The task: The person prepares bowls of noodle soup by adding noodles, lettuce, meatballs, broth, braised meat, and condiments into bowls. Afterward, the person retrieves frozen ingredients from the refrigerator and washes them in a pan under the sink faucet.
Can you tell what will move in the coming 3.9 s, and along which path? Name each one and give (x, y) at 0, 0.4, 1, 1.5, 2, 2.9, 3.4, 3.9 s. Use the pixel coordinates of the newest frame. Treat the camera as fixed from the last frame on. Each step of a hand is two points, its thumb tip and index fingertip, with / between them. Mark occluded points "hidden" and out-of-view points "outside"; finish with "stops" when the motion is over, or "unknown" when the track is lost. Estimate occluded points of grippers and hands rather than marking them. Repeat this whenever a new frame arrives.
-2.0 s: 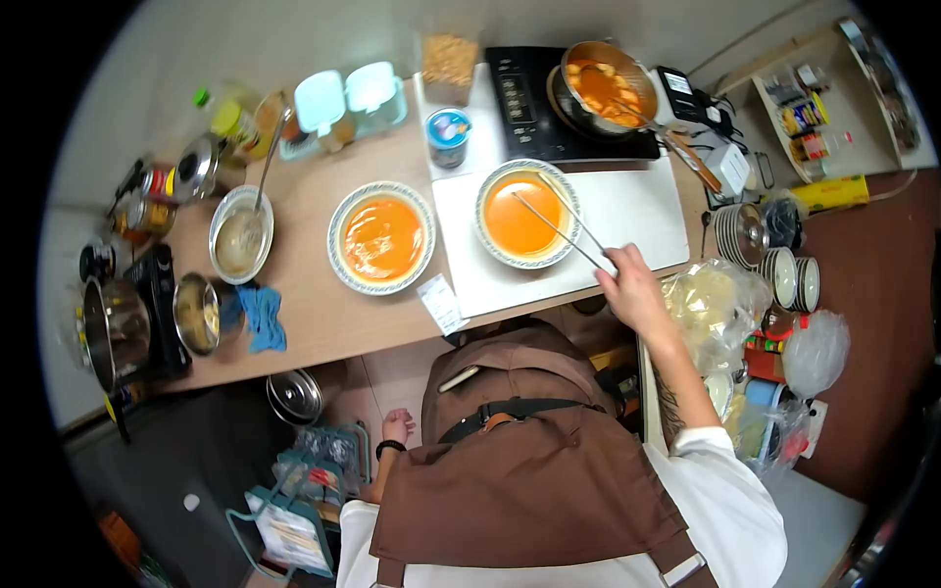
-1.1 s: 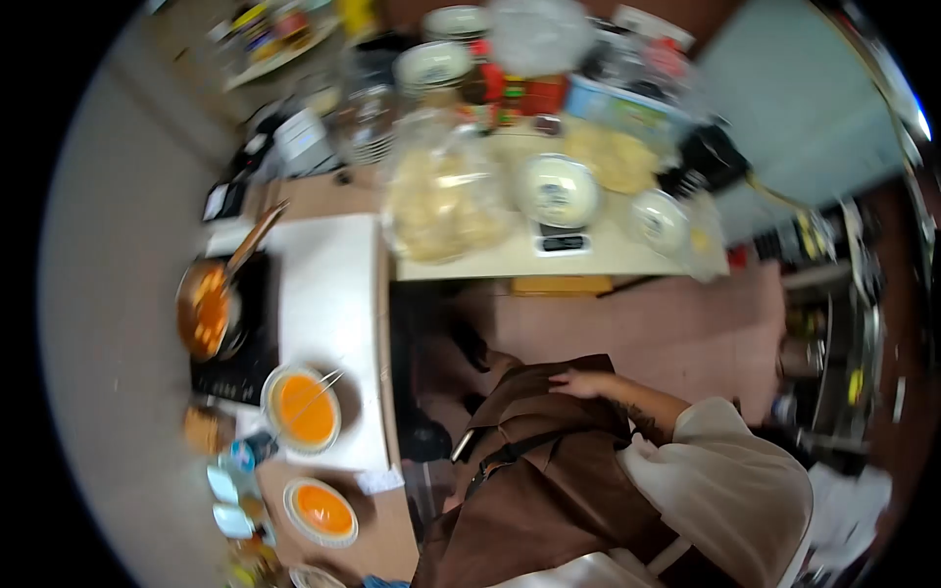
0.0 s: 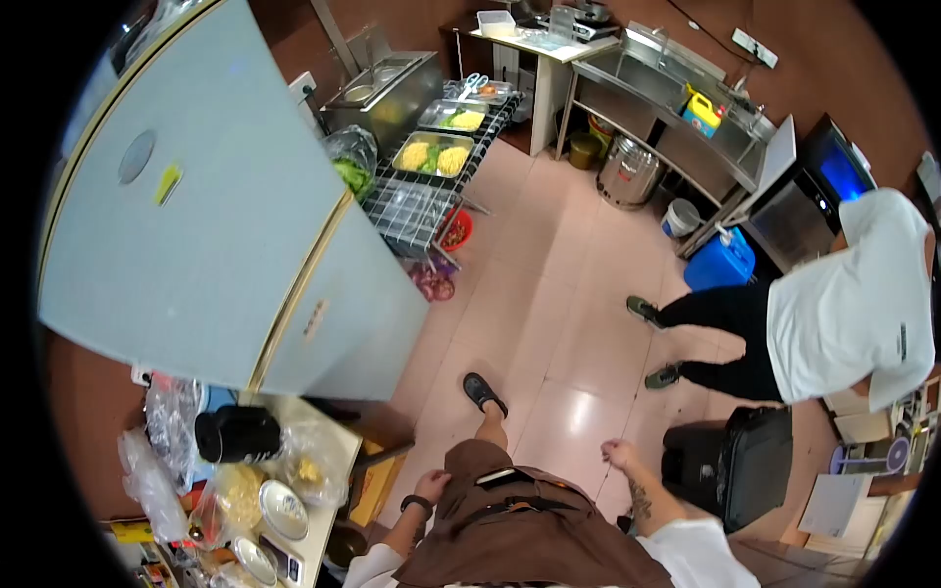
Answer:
portion of yellow noodles: (451, 160) (451, 160) (451, 160) (451, 160) (451, 160) (451, 160) (452, 160) (471, 169)
left hand: (448, 475)/(446, 473) (438, 337)/(433, 344) (481, 253)/(477, 264) (459, 200)/(459, 210) (489, 201)/(492, 205) (495, 201)/(496, 206) (435, 172)/(432, 182) (466, 184)/(461, 193)
right hand: (601, 448)/(601, 449) (610, 393)/(605, 399) (624, 175)/(621, 179) (544, 146)/(546, 154) (514, 100)/(518, 103) (499, 96)/(499, 94) (498, 87)/(500, 86) (504, 90)/(499, 88)

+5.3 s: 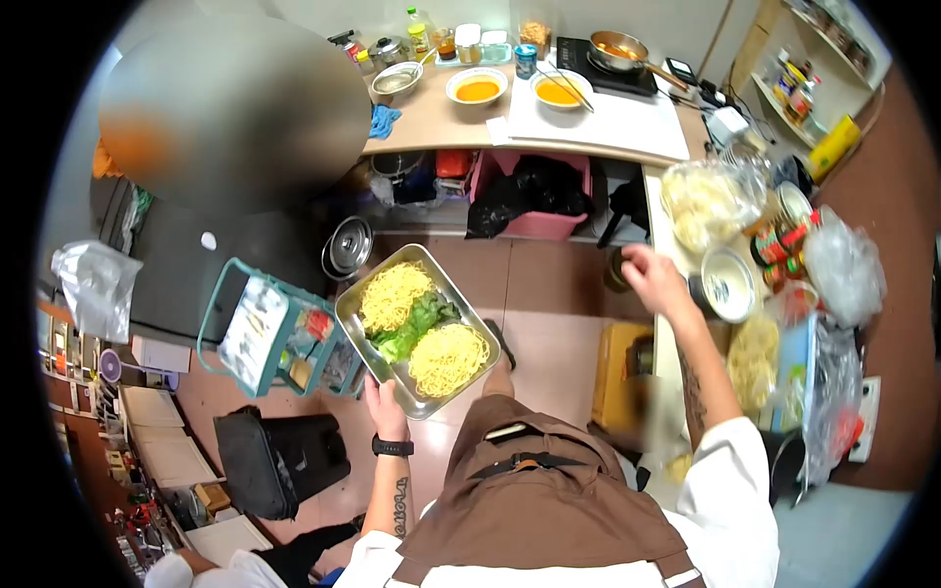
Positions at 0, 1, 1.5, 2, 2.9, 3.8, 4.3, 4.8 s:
metal tongs: (568, 87) (547, 22) (531, 28) (551, 20) (552, 34) (557, 45) (551, 24) (549, 36)
steel rectangular tray: (418, 329) (493, 81) (504, 61) (494, 68) (462, 94) (460, 108) stops
portion of yellow noodles: (447, 359) (514, 93) (517, 84) (548, 68) (550, 82) (547, 88) (547, 74) (546, 83)
portion of yellow noodles: (394, 295) (471, 69) (486, 49) (477, 53) (443, 77) (440, 91) stops
green lettuce leaves: (415, 325) (488, 82) (498, 63) (491, 67) (458, 94) (457, 107) stops
left hand: (390, 382)/(384, 362) (485, 94)/(469, 94) (488, 73)/(472, 71) (483, 76)/(471, 75) (451, 103)/(443, 100) (449, 116)/(440, 114) stops
right hand: (628, 267)/(628, 255) (597, 59)/(592, 63) (576, 67)/(572, 73) (601, 56)/(598, 61) (601, 71)/(589, 68) (602, 82)/(599, 82) (603, 57)/(601, 57) (593, 74)/(591, 71)

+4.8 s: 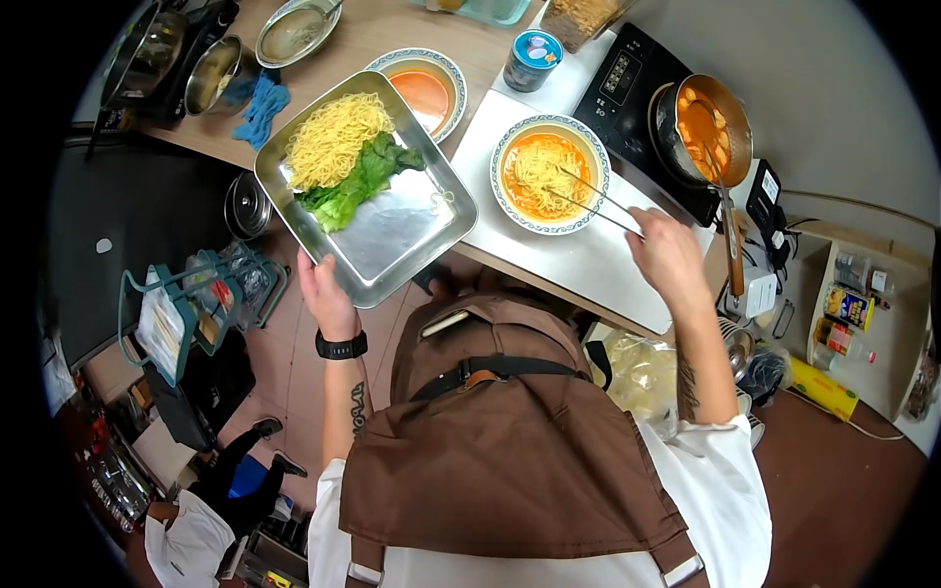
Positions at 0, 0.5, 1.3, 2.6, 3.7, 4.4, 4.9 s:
metal tongs: (597, 201) (636, 196) (600, 197) (591, 188) (415, 133) (404, 63) (432, 90)
steel rectangular tray: (366, 188) (368, 184) (287, 248) (325, 216) (361, 192) (314, 202) (307, 212)
portion of yellow noodles: (547, 173) (567, 168) (560, 169) (546, 177) (491, 196) stops
portion of yellow noodles: (337, 140) (338, 138) (247, 217) (294, 167) (341, 134) (313, 74) (373, 98)
green lettuce leaves: (360, 179) (362, 176) (280, 241) (322, 208) (353, 190) (306, 200) (300, 210)
left hand: (325, 258)/(318, 230) (328, 255)/(320, 228) (277, 321)/(266, 299) (294, 292)/(284, 264) (319, 262)/(302, 224) (279, 262)/(271, 235) (271, 272)/(265, 247)
right hand: (634, 234)/(637, 217) (671, 226)/(669, 220) (635, 221)/(636, 208) (629, 227)/(632, 220) (463, 153)/(460, 129) (462, 80)/(462, 73) (475, 100)/(478, 88)

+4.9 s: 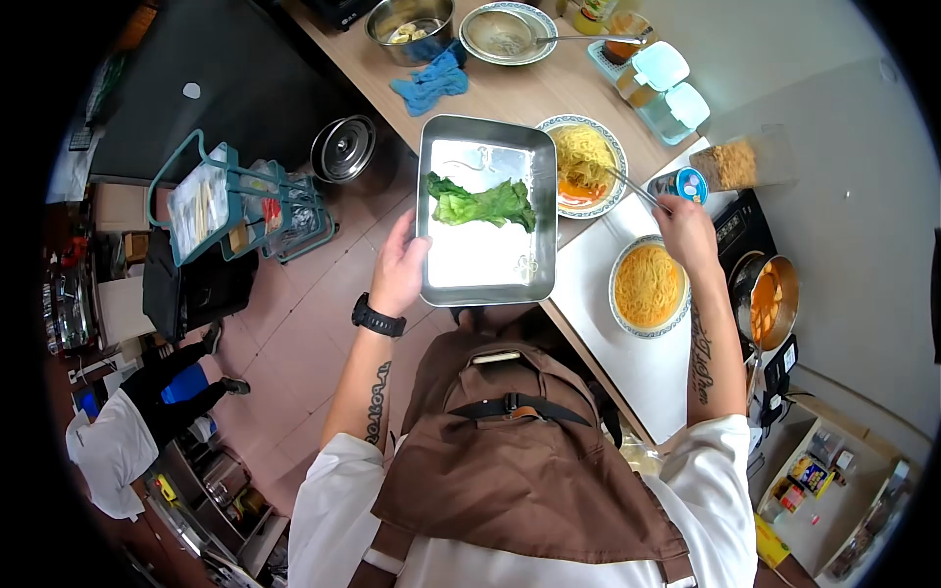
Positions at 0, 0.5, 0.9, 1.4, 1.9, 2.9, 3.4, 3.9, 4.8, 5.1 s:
metal tongs: (631, 184) (606, 191) (638, 175) (634, 187) (640, 186) (600, 184) (616, 192) (600, 231) (599, 251) (604, 246)
steel rectangular tray: (488, 210) (465, 217) (441, 220) (440, 225) (440, 229) (456, 228) (474, 225) (513, 234) stops
portion of yellow noodles: (582, 157) (577, 164) (577, 167) (568, 161) (571, 166) (572, 165) (578, 165) (556, 171) stops
green lettuce leaves: (482, 204) (462, 208) (440, 211) (439, 214) (440, 218) (455, 219) (473, 217) (530, 213) (525, 209) (530, 198)
left hand: (425, 237)/(421, 210) (403, 248)/(400, 218) (378, 257)/(378, 227) (379, 263)/(379, 235) (379, 265)/(382, 239) (392, 260)/(396, 235) (411, 252)/(417, 227) (445, 255)/(449, 226) (450, 265)/(452, 233) (447, 264)/(450, 234)
right hand: (658, 212)/(660, 203) (636, 213)/(636, 212) (683, 214)/(685, 206) (667, 219)/(672, 208) (680, 222)/(681, 214) (636, 211)/(635, 215) (652, 229)/(651, 226) (634, 255)/(632, 242) (645, 291)/(646, 273) (655, 291)/(653, 276)

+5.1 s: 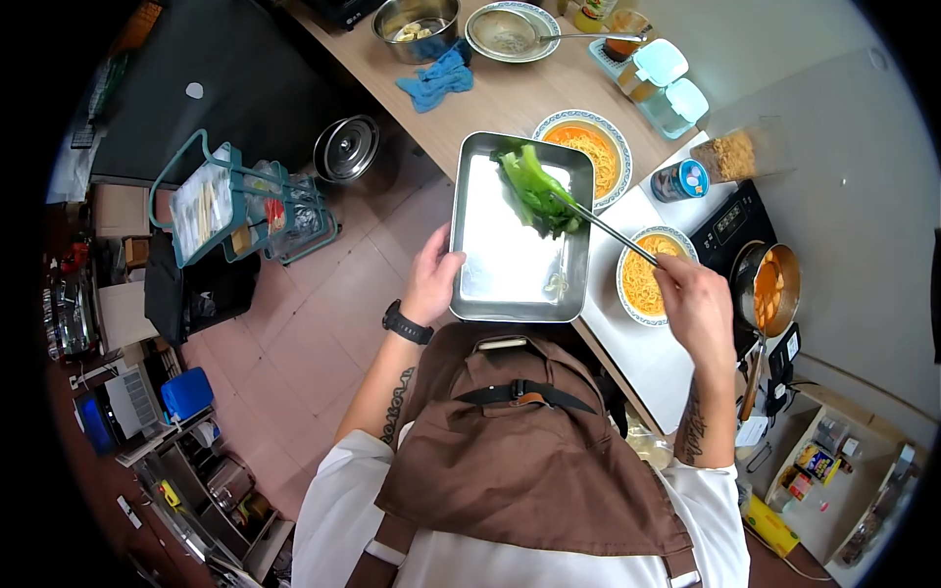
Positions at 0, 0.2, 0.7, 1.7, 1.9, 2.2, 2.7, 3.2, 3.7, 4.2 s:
metal tongs: (613, 232) (643, 205) (643, 153) (589, 197) (579, 191) (582, 191) (569, 218) (565, 197) (578, 182) (652, 160)
steel rectangular tray: (522, 228) (503, 223) (476, 230) (498, 219) (501, 224) (497, 224) (495, 219) (493, 219) (485, 211) (471, 219)
green lettuce leaves: (540, 188) (582, 171) (594, 150) stops
small lettuce leaf: hidden (536, 206) (506, 210) (526, 176) (532, 184) (508, 165) (505, 187) (518, 187) (530, 152) (594, 146)
green lettuce leaves: hidden (499, 179) (467, 188) (492, 185) (497, 190) (493, 191) (480, 220) (476, 221) (472, 210) (458, 217)
left hand: (459, 255)/(460, 226) (444, 250)/(443, 222) (419, 262)/(416, 236) (439, 250)/(436, 222) (440, 254)/(437, 226) (437, 255)/(435, 228) (434, 250)/(434, 224) (435, 253)/(430, 223) (431, 244)/(424, 219) (418, 254)/(413, 227)
right hand: (664, 274)/(662, 260) (701, 258)/(701, 245) (682, 174)/(681, 175) (640, 231)/(641, 219) (628, 217)/(628, 208) (649, 221)/(647, 214) (625, 242)/(624, 230) (612, 229)/(618, 224) (640, 224)/(639, 217) (692, 189)/(694, 187)

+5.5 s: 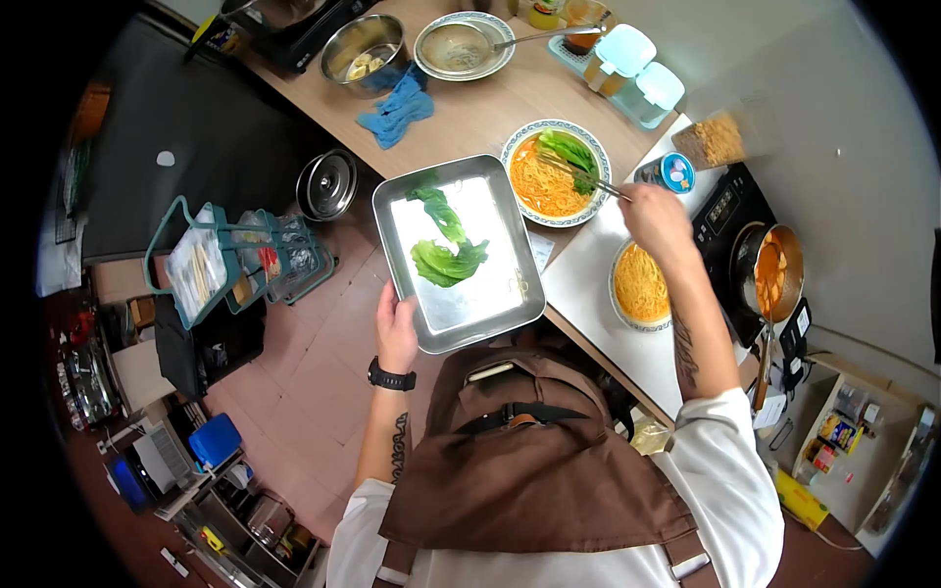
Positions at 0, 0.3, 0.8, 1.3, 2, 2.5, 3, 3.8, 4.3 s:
metal tongs: (587, 178) (585, 201) (548, 232) (578, 295) (675, 307) (685, 336) (687, 338) (702, 450) (704, 386)
steel rectangular tray: (457, 253) (466, 251) (500, 247) (519, 243) (522, 252) (547, 251) (575, 268) (691, 399) (710, 384)
green lettuce leaves: (447, 254) (454, 252) (488, 243) (508, 237) (619, 269) (650, 298) stops
left hand: (411, 297)/(411, 273) (416, 295)/(416, 269) (449, 286)/(439, 254) (466, 277)/(455, 245) (457, 278)/(449, 248) (467, 276)/(466, 246) (480, 300)/(477, 268) (659, 390)/(664, 362) (628, 310)/(633, 308)
right hand: (623, 200)/(626, 203) (627, 226)/(630, 224) (596, 265)/(597, 255) (629, 325)/(627, 306) (707, 360)/(709, 348) (701, 372)/(704, 362) (708, 368)/(709, 360) (682, 488)/(688, 478) (702, 425)/(705, 415)

